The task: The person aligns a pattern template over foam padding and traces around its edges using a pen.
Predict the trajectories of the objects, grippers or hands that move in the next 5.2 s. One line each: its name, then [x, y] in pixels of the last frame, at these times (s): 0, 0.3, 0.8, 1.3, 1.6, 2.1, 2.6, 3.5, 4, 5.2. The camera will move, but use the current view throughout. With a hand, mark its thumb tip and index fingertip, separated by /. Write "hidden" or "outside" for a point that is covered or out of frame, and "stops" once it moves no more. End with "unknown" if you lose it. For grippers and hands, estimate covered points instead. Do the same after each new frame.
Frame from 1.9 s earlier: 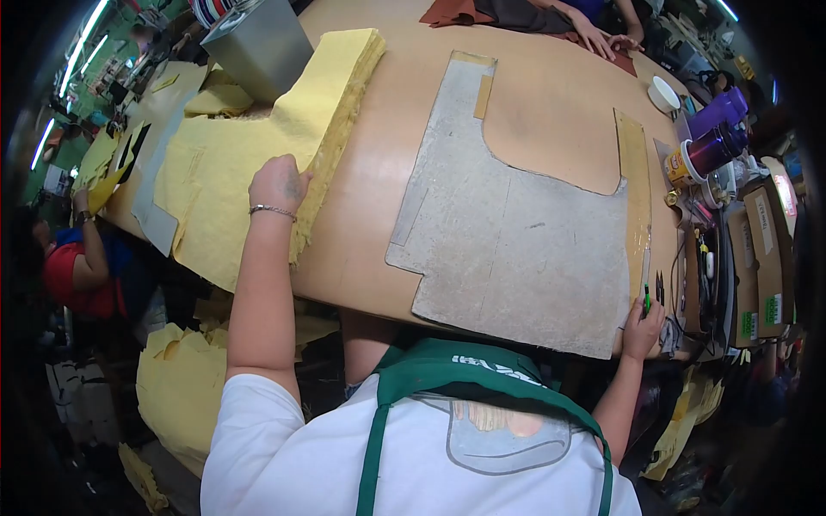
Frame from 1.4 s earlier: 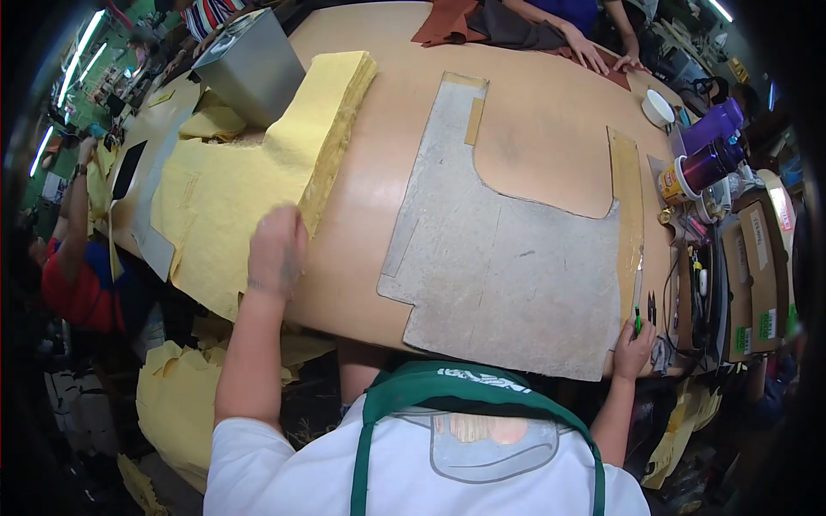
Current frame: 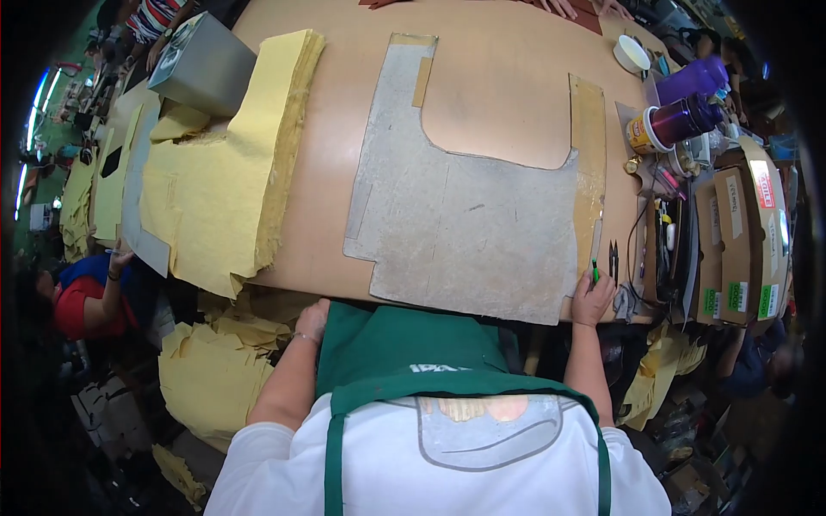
yellow U-shaped foam sheet: [219, 193] [219, 193] [219, 193] [219, 193] [219, 193] [210, 181] [203, 185] [209, 189] [208, 182] [471, 225]
green pen: [594, 275] [595, 274] [601, 271] [596, 274] [596, 272] [596, 275] [596, 275] [598, 272] [597, 273] [608, 258]
left hand: [329, 305]/[324, 312] [327, 305]/[328, 308] [324, 314]/[318, 314] [279, 222]/[267, 215] [265, 189]/[257, 191] [261, 184]/[256, 184] [255, 181]/[257, 185] [262, 184]/[259, 183] [204, 168]/[215, 169] [364, 189]/[338, 171]

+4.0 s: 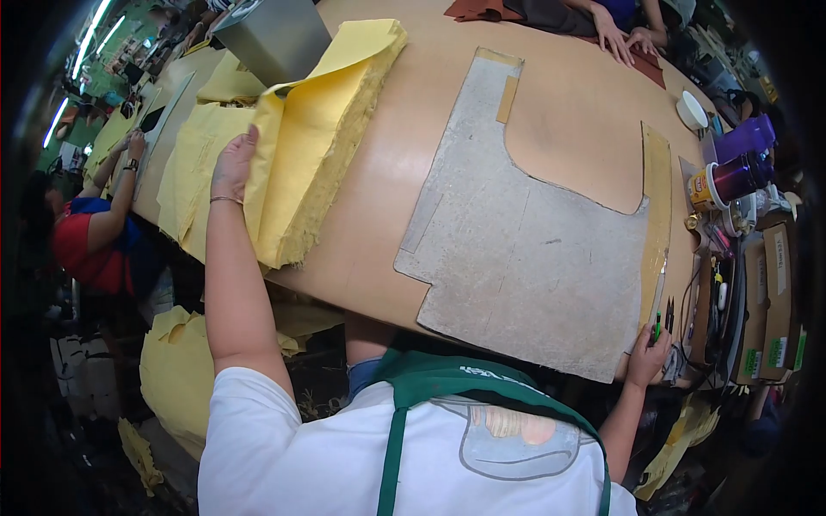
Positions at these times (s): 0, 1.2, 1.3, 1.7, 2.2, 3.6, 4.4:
yellow U-shaped foam sheet: [248, 155] [528, 255] [522, 259] [485, 284] [489, 272] [497, 275] [510, 257]
green pen: [656, 329] [669, 314] [673, 316] [630, 333] [632, 326] [660, 227] [675, 185]
left hand: [251, 129]/[261, 137] [434, 197]/[407, 170] [438, 203]/[412, 185] [383, 223]/[368, 221] [430, 113]/[406, 107] [436, 124]/[410, 102] [483, 126]/[463, 93]
right hand: [650, 327]/[656, 328] [663, 319]/[652, 319] [665, 323]/[652, 323] [615, 344]/[626, 335] [617, 339]/[628, 327] [662, 218]/[650, 212] [657, 192]/[661, 179]

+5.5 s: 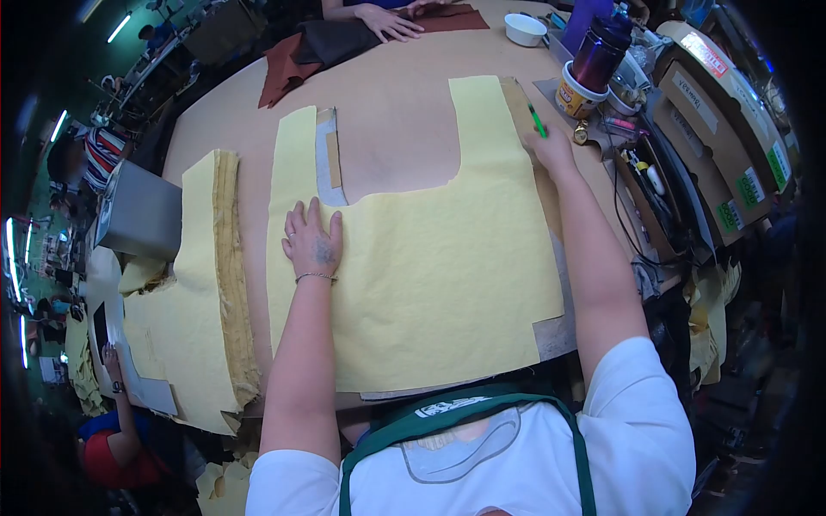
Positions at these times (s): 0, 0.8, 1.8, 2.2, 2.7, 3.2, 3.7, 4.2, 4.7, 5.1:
gray U-shaped cardboard pattern template: [330, 174] [548, 192] [608, 367] [619, 303] [657, 276] [671, 185] [668, 185] [658, 193] [469, 440] [421, 261]
yellow U-shaped foam sheet: [426, 284] [424, 276] [412, 268] [417, 283] [423, 304] [465, 280] [468, 271] [385, 184] stops
green pen: [538, 123] [599, 181] [752, 288] [738, 311] [731, 317] [720, 326] [717, 332] [731, 322] [748, 340] [676, 257]
left hand: [337, 218]/[312, 202] [318, 294]/[289, 274] [343, 280]/[305, 253] unknown
right hand: [527, 137]/[538, 130] [575, 198]/[579, 186] [740, 252]/[749, 247] [726, 274]/[735, 269] [714, 284]/[731, 273] [703, 291]/[711, 284] [693, 300]/[715, 286] [712, 281]/[730, 271] [722, 316]/[736, 279] [635, 260]/[646, 216]

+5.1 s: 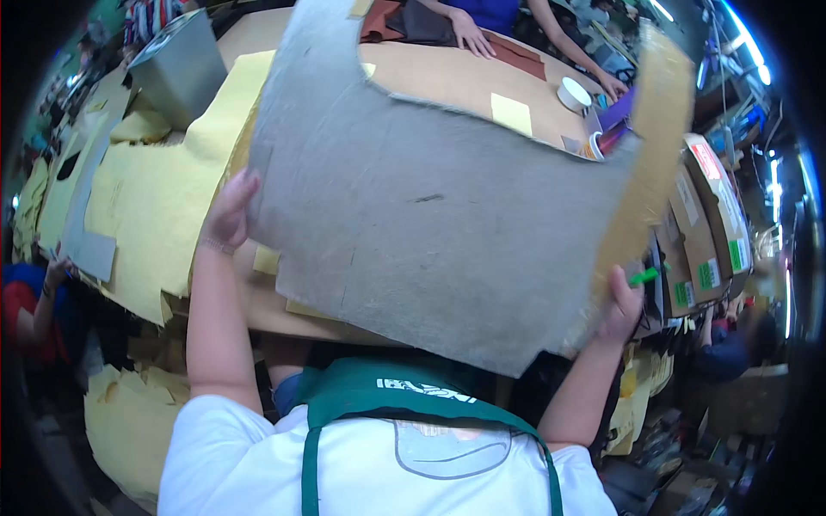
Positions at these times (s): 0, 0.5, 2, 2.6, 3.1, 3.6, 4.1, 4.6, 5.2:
gray U-shaped cardboard pattern template: [432, 219] [407, 228] [410, 222] [415, 220] [406, 218] stops
green pen: [643, 277] [541, 228] [549, 203] [547, 216] [559, 217] [562, 217] [565, 218] [562, 221] [560, 223]
left hand: [257, 174]/[276, 161] [292, 209]/[282, 187] [310, 193]/[285, 180] [302, 185]/[287, 174] [306, 203]/[290, 171] stops
right hand: [613, 269]/[626, 244] [525, 230]/[539, 225] [527, 217]/[540, 215] [533, 231]/[548, 225] stops

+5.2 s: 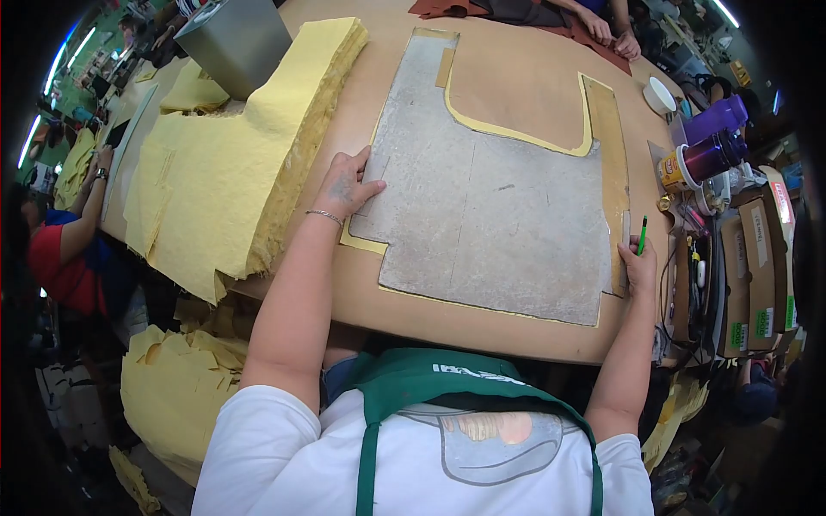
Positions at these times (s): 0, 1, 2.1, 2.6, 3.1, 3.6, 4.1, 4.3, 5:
green pen: [641, 237] [624, 251] [626, 242] [639, 249] [420, 230] [361, 218] [362, 215] [393, 222] [555, 308]
left hand: [381, 188]/[367, 148] [354, 195]/[343, 171] [352, 199]/[344, 171] [352, 196]/[340, 164] [335, 217]/[331, 173] [328, 223]/[327, 175] [327, 222]/[328, 174] unknown
right hand: [620, 244]/[628, 239] [607, 263]/[621, 260] [612, 255]/[619, 253] [620, 253]/[628, 249] [391, 227]/[393, 228] [332, 227]/[341, 226] [339, 228]/[348, 225] [364, 233]/[372, 231] [543, 301]/[543, 300]

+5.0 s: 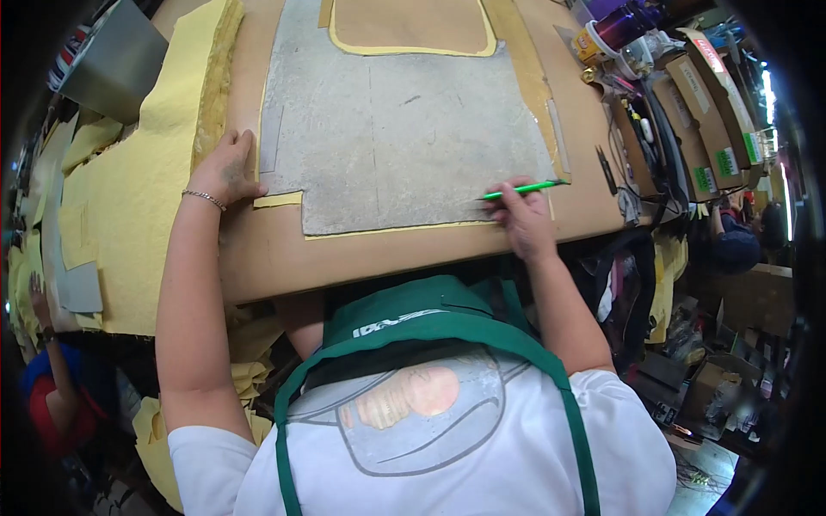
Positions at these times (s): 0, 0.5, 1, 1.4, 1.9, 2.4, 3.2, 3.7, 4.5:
green pen: [520, 190] [370, 218] [369, 216] [532, 207] [520, 203] [345, 217] [621, 204] [580, 195] [588, 242]
left hand: [261, 189]/[249, 136] [307, 212]/[272, 159] [314, 219]/[277, 155] stops
right hand: [506, 186]/[504, 186] [342, 234]/[346, 226] [347, 232]/[353, 225] [507, 217]/[510, 213] [497, 206]/[501, 205] [320, 234]/[329, 224] [608, 197]/[609, 197] [563, 185]/[566, 187] [571, 234]/[574, 235]

